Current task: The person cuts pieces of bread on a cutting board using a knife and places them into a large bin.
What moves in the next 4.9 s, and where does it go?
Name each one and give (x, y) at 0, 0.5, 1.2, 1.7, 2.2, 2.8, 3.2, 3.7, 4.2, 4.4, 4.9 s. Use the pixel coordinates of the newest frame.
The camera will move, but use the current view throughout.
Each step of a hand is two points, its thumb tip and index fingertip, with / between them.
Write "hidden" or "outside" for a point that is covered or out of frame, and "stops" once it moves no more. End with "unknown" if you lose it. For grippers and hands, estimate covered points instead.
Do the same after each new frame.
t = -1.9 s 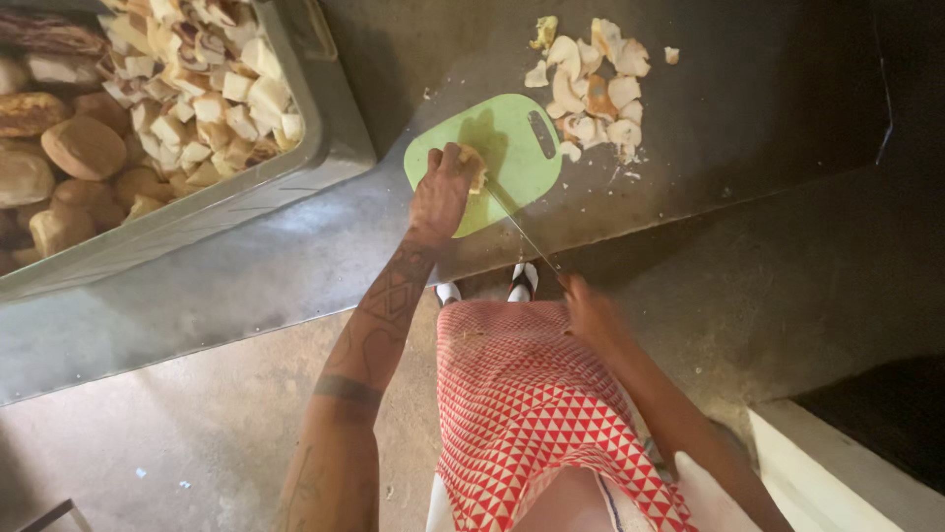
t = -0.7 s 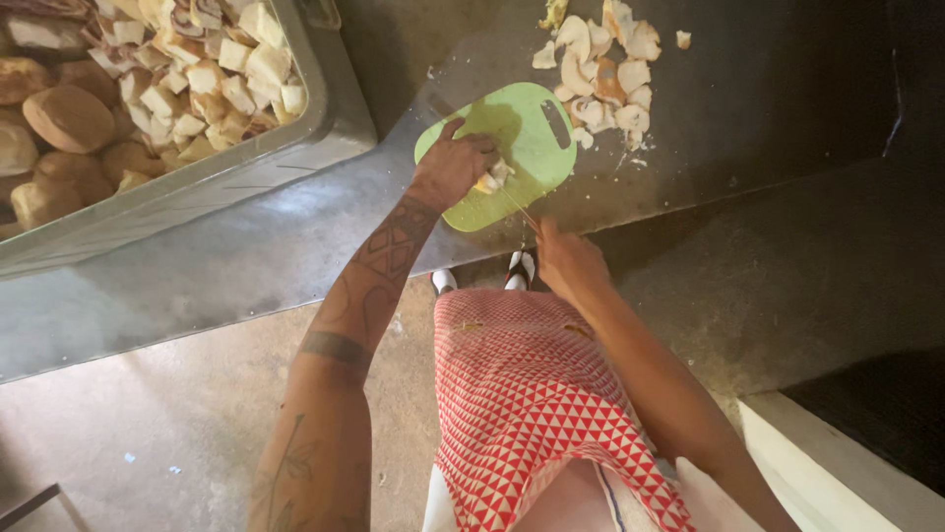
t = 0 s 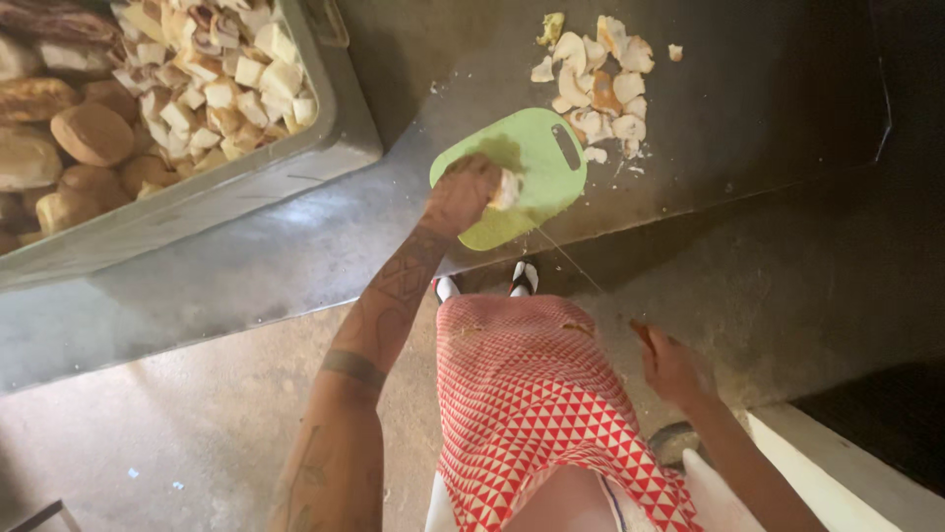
long bread knife with wooden handle: (588, 276) (547, 256) (523, 239) (581, 250) (592, 224) (562, 186) (581, 192) (510, 196) (592, 147) (629, 194) (605, 151)
green plastic cutting board: (508, 177) (486, 170) stops
oblong brown swirl pastry: (56, 18) (56, 18) (56, 18) (56, 18) (56, 18) (56, 18) (56, 18) (56, 18) (93, 17) (89, 9) (15, 57)
left hand: (482, 193)/(494, 179) (489, 208)/(469, 176) (479, 205)/(467, 180) (513, 214)/(475, 152) (517, 180)/(506, 162) outside outside (73, 103)/(56, 72) (121, 32)/(110, 5) (86, 45)/(93, 10) (120, 114)/(39, 54)
right hand: (643, 344)/(649, 331) (591, 322)/(598, 305) (559, 297)/(568, 291) (610, 331)/(616, 320) (613, 323)/(624, 323) (570, 275)/(581, 271) (572, 279)/(584, 283) (501, 213)/(515, 189) (552, 244)/(570, 225) (571, 273)/(577, 270) (569, 263)/(576, 258)

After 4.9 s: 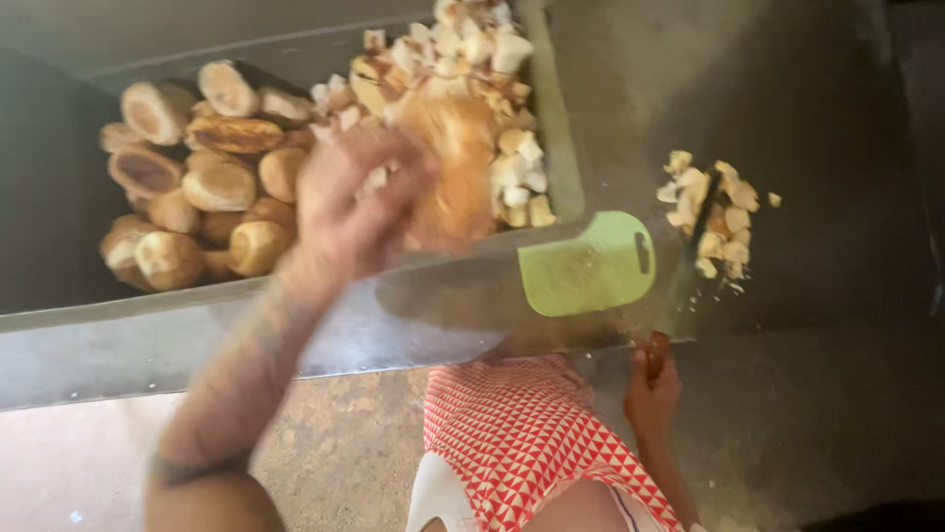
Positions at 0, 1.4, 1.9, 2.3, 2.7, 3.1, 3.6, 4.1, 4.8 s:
long bread knife with wooden handle: (685, 266) (579, 268) (567, 256) (587, 325) (627, 348) (560, 239) (589, 341) (554, 248) (586, 321)
oblong brown swirl pastry: (447, 170) (579, 265) (575, 265) (571, 260) (561, 259) (558, 259) (564, 258) (562, 259) (577, 261)
left hand: (435, 200)/(430, 160) (566, 258)/(578, 251) (557, 258)/(569, 248) (556, 251)/(569, 240) (561, 280)/(547, 246) (553, 280)/(547, 250) (557, 281)/(550, 243) (543, 282)/(537, 259) (554, 281)/(549, 251)
right hand: (640, 356)/(643, 352) (600, 327)/(605, 307) (590, 324)/(598, 315) (622, 410)/(628, 396) (652, 437)/(658, 423) (578, 299)/(586, 293) (614, 433)/(625, 421) (567, 303)/(576, 298) (607, 384)/(616, 377)

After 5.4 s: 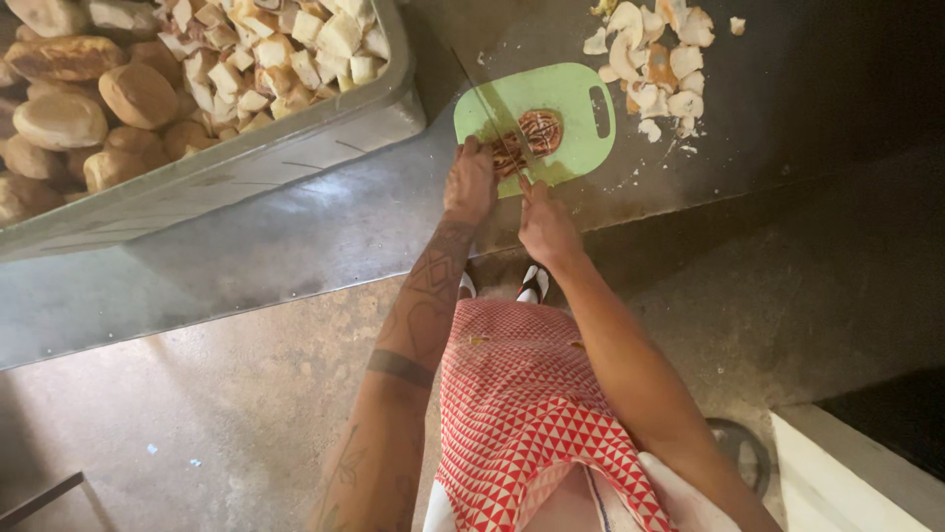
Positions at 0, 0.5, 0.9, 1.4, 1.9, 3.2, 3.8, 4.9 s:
long bread knife with wooden handle: (495, 130) (554, 245) (503, 159) (537, 236) (619, 246) (617, 166) (621, 186) (595, 190)
left hand: (495, 176)/(489, 156) (490, 184)/(488, 147) (492, 179)/(488, 157) (481, 180)/(485, 166) (547, 171)/(534, 111) outside (197, 92)/(169, 78) (249, 208)/(155, 64)
right hand: (525, 203)/(537, 198) (585, 320)/(595, 317) (530, 230)/(537, 219) (567, 304)/(573, 293) (623, 334)/(634, 332) (599, 267)/(613, 272) (593, 276)/(607, 276) (590, 279)/(606, 274)

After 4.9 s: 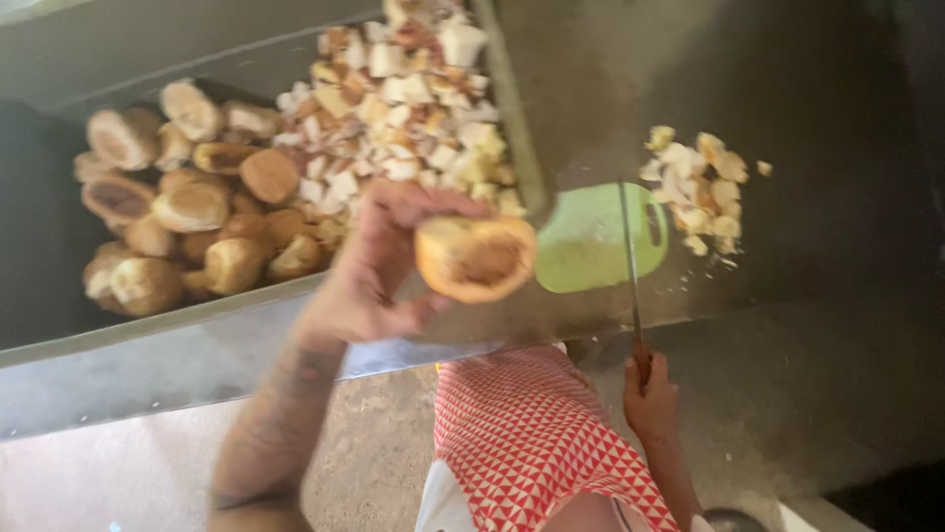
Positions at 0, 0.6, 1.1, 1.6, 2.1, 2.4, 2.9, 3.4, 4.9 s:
long bread knife with wooden handle: (633, 284) (617, 317) (590, 278) (596, 282) (597, 283) (623, 277) (612, 305) (593, 306) (569, 241)
golden bread roll with brown filling: (475, 257) (572, 242) (569, 236) (565, 236) (564, 239) (547, 243) (552, 232) stops
left hand: (455, 307)/(437, 216) (572, 258)/(568, 224) (561, 251)/(564, 225) (559, 249)/(557, 219) (553, 250)/(555, 221) (539, 259)/(533, 228) (558, 250)/(536, 204) (553, 249)/(542, 212) (552, 253)/(547, 225)
right hand: (631, 362)/(644, 358) (654, 391)/(657, 373) (622, 351)/(627, 340) (621, 338)/(622, 332) (627, 353)/(629, 348) (643, 349)/(647, 352) (637, 368)/(633, 363) (640, 384)/(644, 370) (595, 297)/(596, 301)

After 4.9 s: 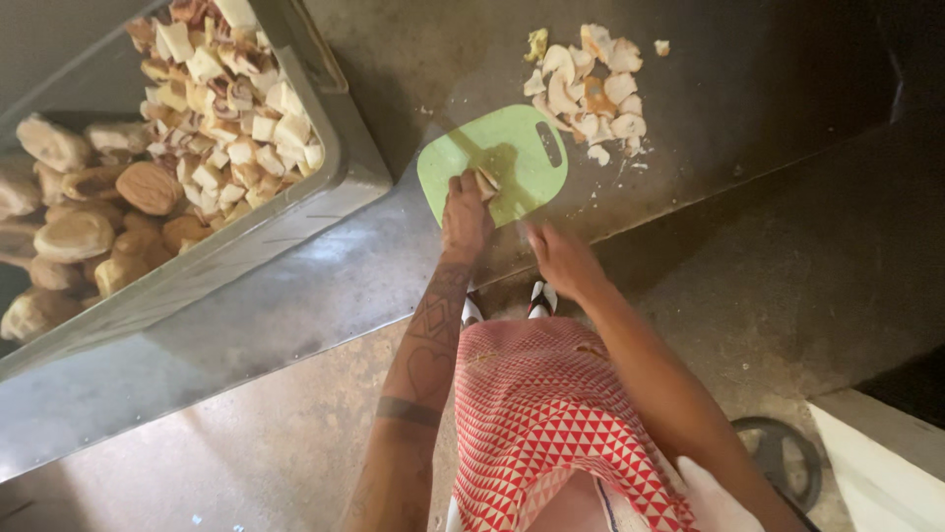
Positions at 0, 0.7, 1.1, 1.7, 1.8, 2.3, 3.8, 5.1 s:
long bread knife with wooden handle: (499, 185) (575, 226) (552, 259) (551, 250) (553, 255) (545, 235) (585, 270) (494, 190)
golden bread roll with brown filling: (483, 183) (474, 208) (477, 196) (488, 188) (488, 191) (492, 175) (480, 172) (486, 185)
left hand: (487, 202)/(473, 172) (479, 218)/(463, 181) (467, 215)/(472, 171) (470, 200)/(475, 174) (473, 217)/(470, 185) (482, 190)/(473, 159) (484, 173)/(468, 157) (476, 177)/(491, 171)
right hand: (536, 240)/(543, 243) (605, 294)/(612, 295) (596, 321)/(601, 320) (589, 313)/(593, 310) (590, 316)/(592, 313) (585, 304)/(593, 301) (622, 343)/(629, 333) (535, 250)/(546, 243)

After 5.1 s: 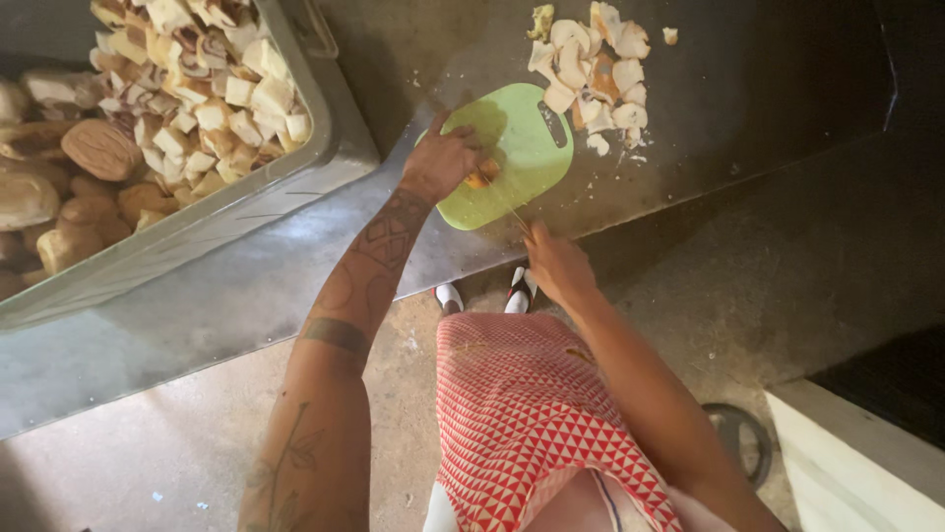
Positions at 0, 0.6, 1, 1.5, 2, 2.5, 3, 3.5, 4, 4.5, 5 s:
long bread knife with wooden handle: (487, 177) (561, 248) (522, 227) (496, 194) (532, 238) (504, 219) (515, 236) (606, 264) (613, 250) (605, 229) hidden
green plastic cutting board: (496, 155) (501, 174) stops
golden bread roll with brown filling: (478, 171) (471, 162) (470, 166) (477, 164) (489, 165) (492, 164) (490, 166) (494, 158) (481, 158) (473, 168) (472, 221)
left hand: (468, 163)/(484, 157) (477, 185)/(464, 161) (464, 190)/(460, 166) (462, 188)/(459, 169) (464, 189)/(457, 153) (466, 189)/(458, 180) (462, 194)/(460, 180) (526, 188)/(468, 127) (501, 168)/(482, 157) (500, 173)/(494, 154) (477, 222)/(479, 206)
right hand: (528, 242)/(538, 235) (605, 331)/(613, 317) (565, 299)/(574, 286) (537, 265)/(546, 256) (581, 317)/(592, 312) (545, 281)/(554, 272) (554, 301)/(562, 293) (628, 356)/(633, 343) (630, 343)/(638, 336) (608, 314)/(618, 309) (548, 178)/(562, 148)

